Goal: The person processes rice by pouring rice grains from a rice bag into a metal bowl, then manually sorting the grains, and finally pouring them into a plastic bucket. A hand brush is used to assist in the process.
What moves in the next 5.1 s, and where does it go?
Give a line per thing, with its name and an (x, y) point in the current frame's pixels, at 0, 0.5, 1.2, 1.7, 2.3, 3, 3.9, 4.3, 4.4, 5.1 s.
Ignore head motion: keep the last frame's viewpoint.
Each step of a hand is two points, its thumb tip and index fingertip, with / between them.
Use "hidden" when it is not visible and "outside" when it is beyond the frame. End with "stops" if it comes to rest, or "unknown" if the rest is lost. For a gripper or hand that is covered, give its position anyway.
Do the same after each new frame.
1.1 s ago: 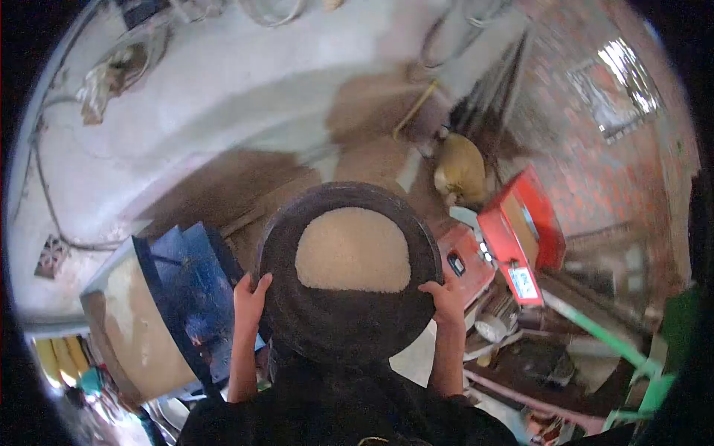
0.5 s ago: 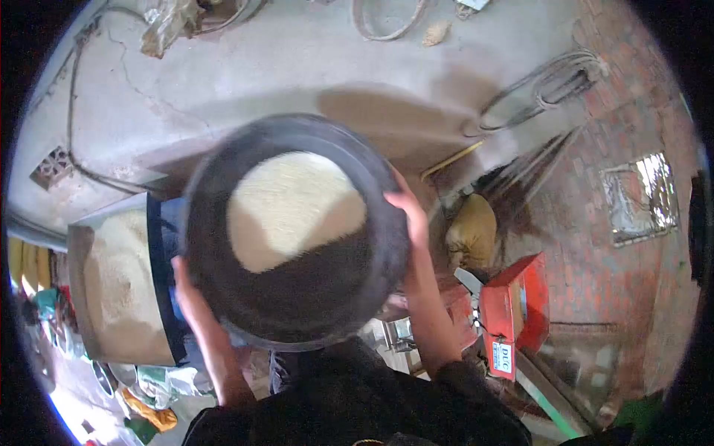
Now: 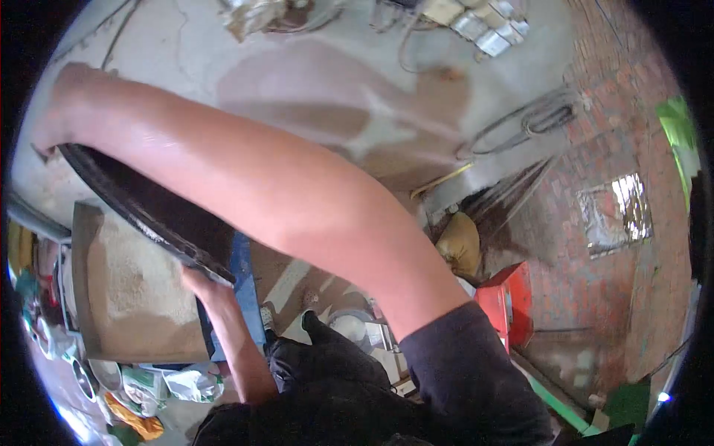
black plastic basin: (156, 212) (99, 186) (194, 221) (376, 410) outside outside outside outside stops
left hand: (180, 251)/(188, 230) (171, 243)/(171, 219) (202, 284)/(192, 258) (375, 415)/(376, 398) outside outside outside outside outside outside

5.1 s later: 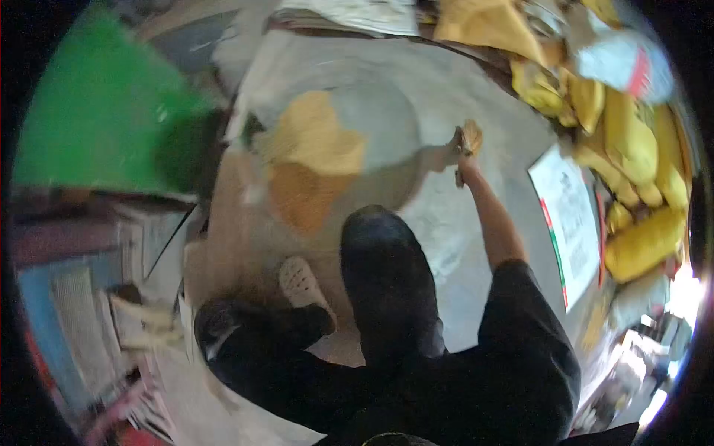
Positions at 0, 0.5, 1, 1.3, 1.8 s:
straw hand brush: (467, 145) (445, 151) (417, 159) (397, 165) (398, 193)
left hand: (171, 386)/(170, 391) outside outside (201, 372)/(190, 382) (245, 272)/(228, 268)
right hand: (460, 151)/(459, 153) (446, 171)/(442, 161) (485, 199)/(476, 182) (401, 181)/(406, 177) (402, 223)/(401, 218)

